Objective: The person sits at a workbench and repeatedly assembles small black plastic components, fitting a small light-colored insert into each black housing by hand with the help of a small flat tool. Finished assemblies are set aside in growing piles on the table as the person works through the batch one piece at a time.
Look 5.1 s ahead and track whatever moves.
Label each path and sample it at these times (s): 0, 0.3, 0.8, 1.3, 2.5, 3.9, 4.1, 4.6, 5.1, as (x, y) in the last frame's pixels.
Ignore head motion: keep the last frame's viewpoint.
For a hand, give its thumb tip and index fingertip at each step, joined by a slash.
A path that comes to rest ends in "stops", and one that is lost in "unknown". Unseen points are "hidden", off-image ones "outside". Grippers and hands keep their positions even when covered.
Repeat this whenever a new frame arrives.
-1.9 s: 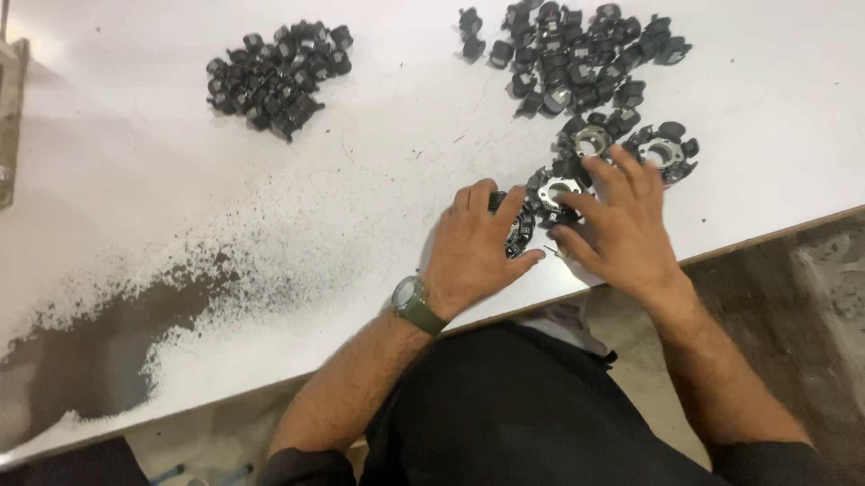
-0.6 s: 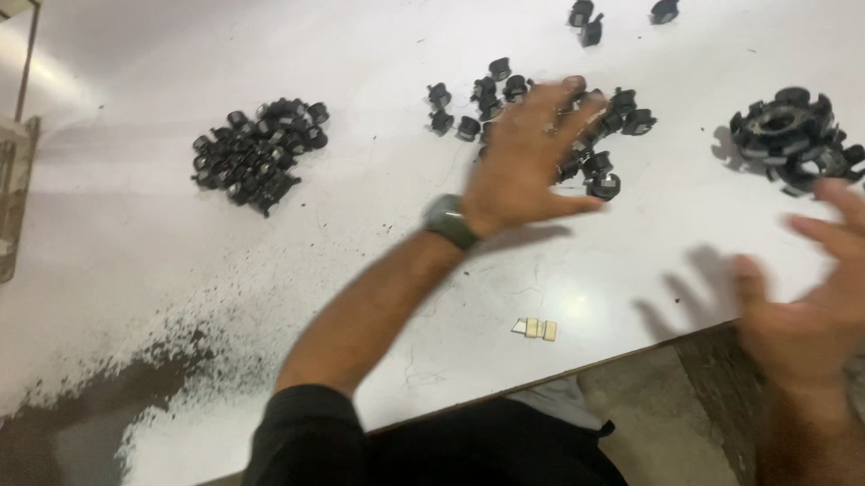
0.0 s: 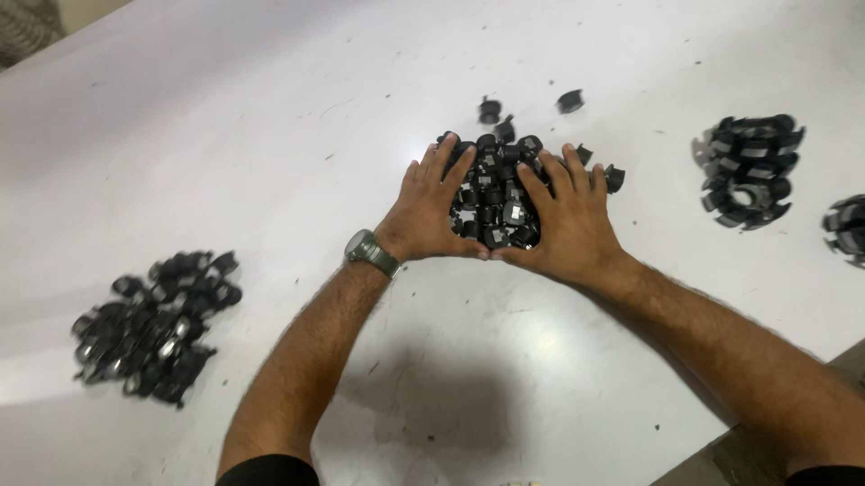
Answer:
small blade with taped handle: (514, 481) (514, 481) (514, 481) (497, 454) outside outside (407, 465) outside outside
black plastic bobbin: hidden hidden hidden hidden hidden (432, 477) (435, 441) (409, 440) (409, 440)
heap of black bobbins: (500, 192) (576, 83) hidden hidden hidden hidden hidden hidden hidden
left hand: (493, 261)/(476, 140) (578, 167)/(543, 43) (373, 359)/(378, 321) (361, 303)/(332, 253) (225, 302)/(176, 303) outside/(379, 461) outside/(320, 484) outside outside
right hand: (501, 260)/(527, 167) (568, 164)/(623, 79) (576, 319)/(573, 278) (538, 400)/(544, 375) outside (439, 480)/(427, 442) (443, 445)/(438, 406) outside outside

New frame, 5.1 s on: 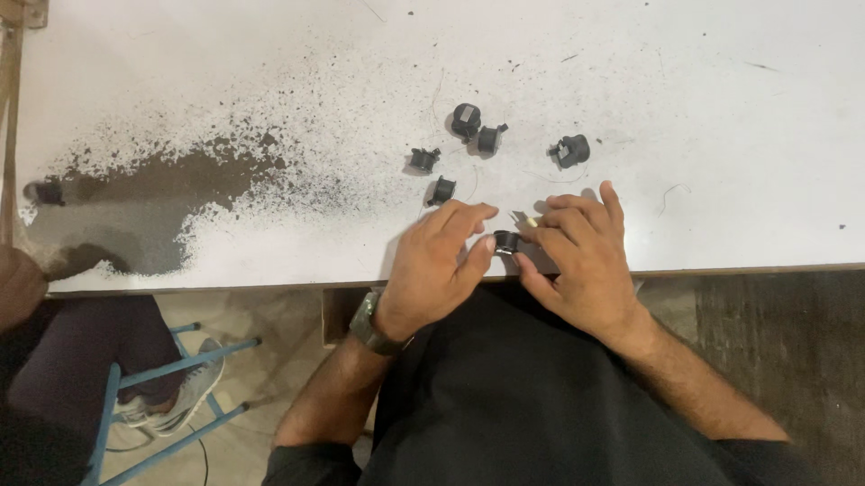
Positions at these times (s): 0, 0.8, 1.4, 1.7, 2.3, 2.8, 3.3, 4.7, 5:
small blade with taped handle: (526, 220) (564, 239) (529, 266) (524, 264) (529, 270) (526, 268) (534, 269) (513, 274) (513, 264)
left hand: (491, 240)/(490, 213) (504, 267)/(495, 248) (500, 268)/(489, 252) (495, 260)/(494, 247) (496, 258)/(501, 252) (490, 259)/(489, 251) (496, 266)/(493, 256) (491, 261)/(492, 253) (488, 263)/(492, 253)
right hand: (523, 261)/(525, 233) (548, 262)/(560, 254) (523, 268)/(529, 257) (521, 265)/(522, 254) (517, 265)/(520, 252) (517, 269)/(522, 258) (529, 268)/(534, 263) (516, 275)/(521, 276) (515, 269)/(521, 271)

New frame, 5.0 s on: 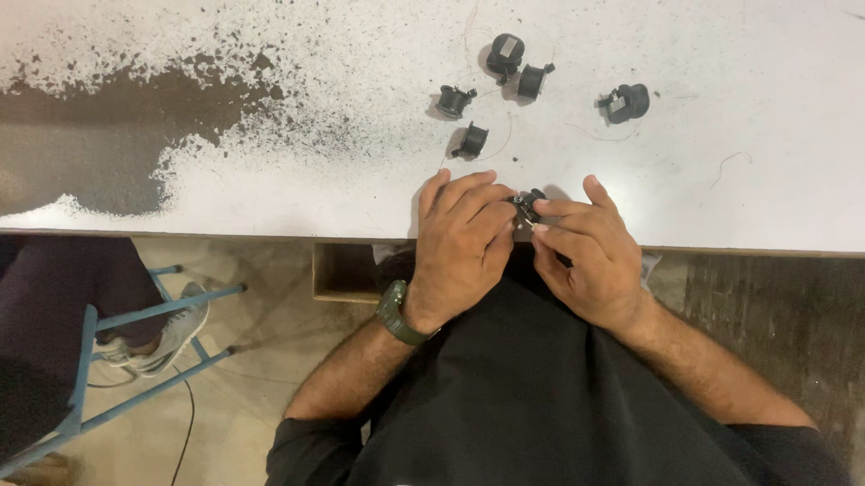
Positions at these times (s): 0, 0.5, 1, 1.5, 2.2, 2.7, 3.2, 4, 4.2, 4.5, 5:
small blade with taped handle: (537, 227) (546, 229) (598, 195) (560, 178) (556, 184) (573, 199) (555, 249) (582, 230) (728, 153) (576, 185) (554, 177)
black plastic bobbin: (530, 205) (532, 205) (533, 200) (535, 207) (541, 214) (544, 211) (541, 216) (564, 196) (687, 101) (838, 6) (838, 6)
black plastic bobbin: (472, 140) (472, 140) (472, 140) (472, 140) (472, 140) (472, 140) (472, 140) (472, 140) (472, 140) (485, 115) (567, 220)
left hand: (508, 223)/(514, 213) (513, 224)/(517, 213) (507, 202)/(500, 182) (514, 190)/(513, 185) (522, 225)/(525, 215) (511, 220)/(504, 212) (511, 232)/(507, 222) (530, 221)/(518, 209) (494, 161)/(451, 130) (504, 128)/(469, 98) (534, 230)/(509, 231)
right hand: (536, 232)/(546, 235) (541, 230)/(553, 232) (591, 212)/(579, 201) (534, 229)/(551, 194) (533, 237)/(549, 205) (549, 236)/(561, 216) (542, 245)/(553, 236) (575, 221)/(579, 211) (715, 167)/(733, 153) (585, 222)/(569, 204) (533, 232)/(546, 191)

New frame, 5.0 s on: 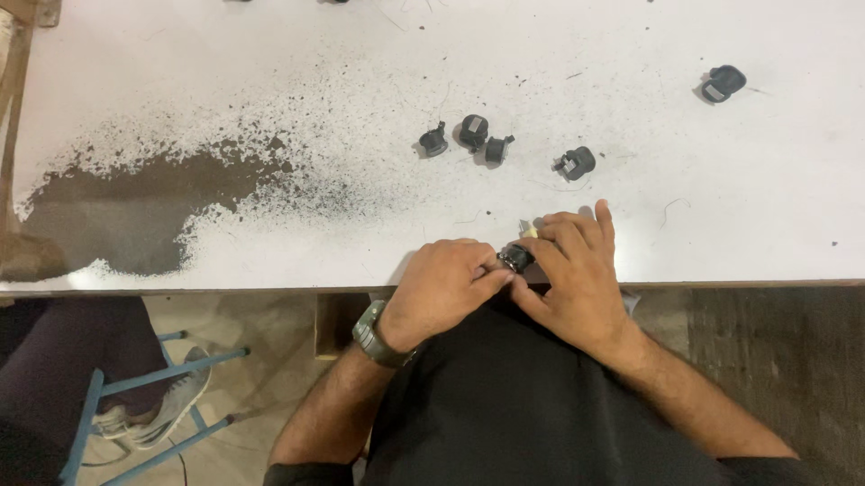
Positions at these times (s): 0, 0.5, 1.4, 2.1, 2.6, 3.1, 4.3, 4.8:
small blade with taped handle: (528, 229) (539, 224) (536, 286) (514, 277) (527, 289) (525, 291) (529, 234) (531, 241)
left hand: (512, 276)/(491, 278) (516, 277)/(500, 257) (507, 274)/(500, 263) (489, 278)/(488, 263) (493, 280)/(496, 270) (493, 276)/(490, 268) (490, 262)/(491, 251) (495, 272)/(497, 259)
right hand: (515, 279)/(522, 242) (521, 275)/(530, 234) (531, 290)/(536, 277) (518, 293)/(522, 281) (520, 289)/(524, 278) (519, 290)/(525, 282) (510, 275)/(519, 247) (509, 285)/(521, 257)

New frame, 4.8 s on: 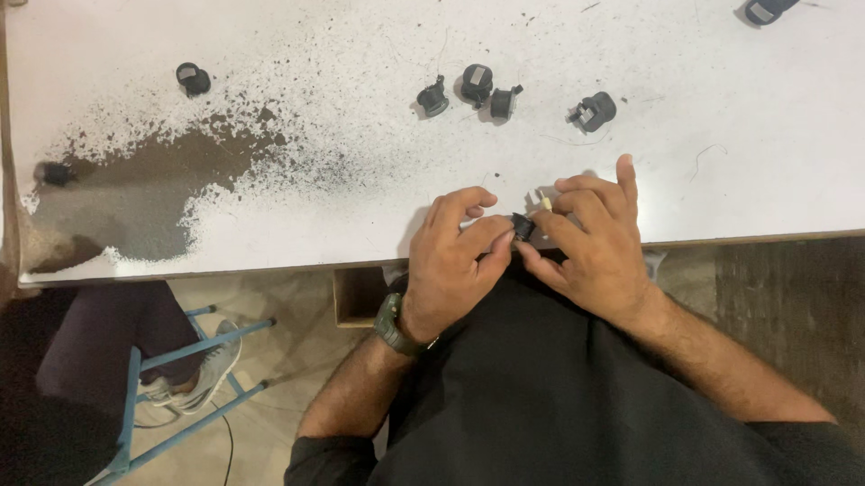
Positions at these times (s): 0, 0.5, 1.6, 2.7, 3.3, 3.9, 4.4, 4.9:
small blade with taped handle: (545, 200) (548, 202) (540, 244) (547, 191) (568, 200) (554, 194) (548, 253) (548, 254)
black plastic bobbin: (522, 227) (522, 227) (533, 230) outside stops
black plastic bobbin: (503, 103) (503, 103) (503, 103) (527, 219) stops
left hand: (507, 237)/(507, 223) (494, 236)/(492, 232) (522, 247)/(514, 246) (504, 233)/(504, 214) (513, 251)/(504, 232) stops
right hand: (522, 248)/(534, 219) (529, 245)/(541, 219) (535, 260)/(543, 251) (535, 241)/(540, 208) (545, 240)/(550, 216) (531, 243)/(544, 210) (540, 256)/(544, 244) (538, 253)/(540, 243)

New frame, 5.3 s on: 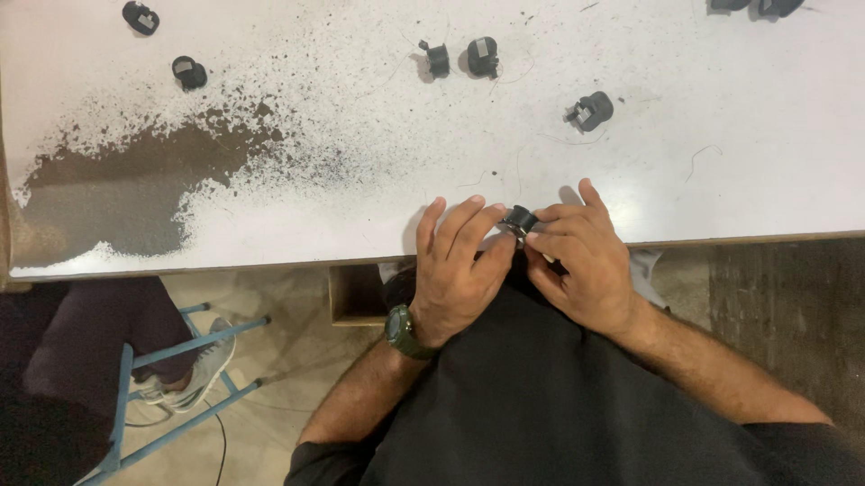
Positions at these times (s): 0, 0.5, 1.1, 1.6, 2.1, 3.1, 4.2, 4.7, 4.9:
small blade with taped handle: (530, 242) (542, 252) (532, 242) (535, 215) (539, 189) (537, 200) (525, 240) (591, 186) (563, 187)
black plastic bobbin: (519, 220) (518, 218) (517, 220) (514, 218) (520, 218) (516, 229) (521, 230) (661, 112) (661, 112)
left hand: (508, 240)/(508, 238) (504, 232)/(502, 225) (504, 239)/(504, 231) (496, 236)/(502, 228) (508, 210)/(497, 203) (490, 232)/(486, 223) (508, 240)/(498, 240) (415, 80)/(404, 1) (444, 77)/(448, 40)
right hand: (529, 253)/(532, 242) (530, 251)/(535, 242) (527, 246)/(531, 247) (525, 246)/(517, 241) (519, 242)/(531, 201) (520, 251)/(526, 218) (529, 253)/(532, 247) (595, 198)/(602, 183) (574, 209)/(564, 200)

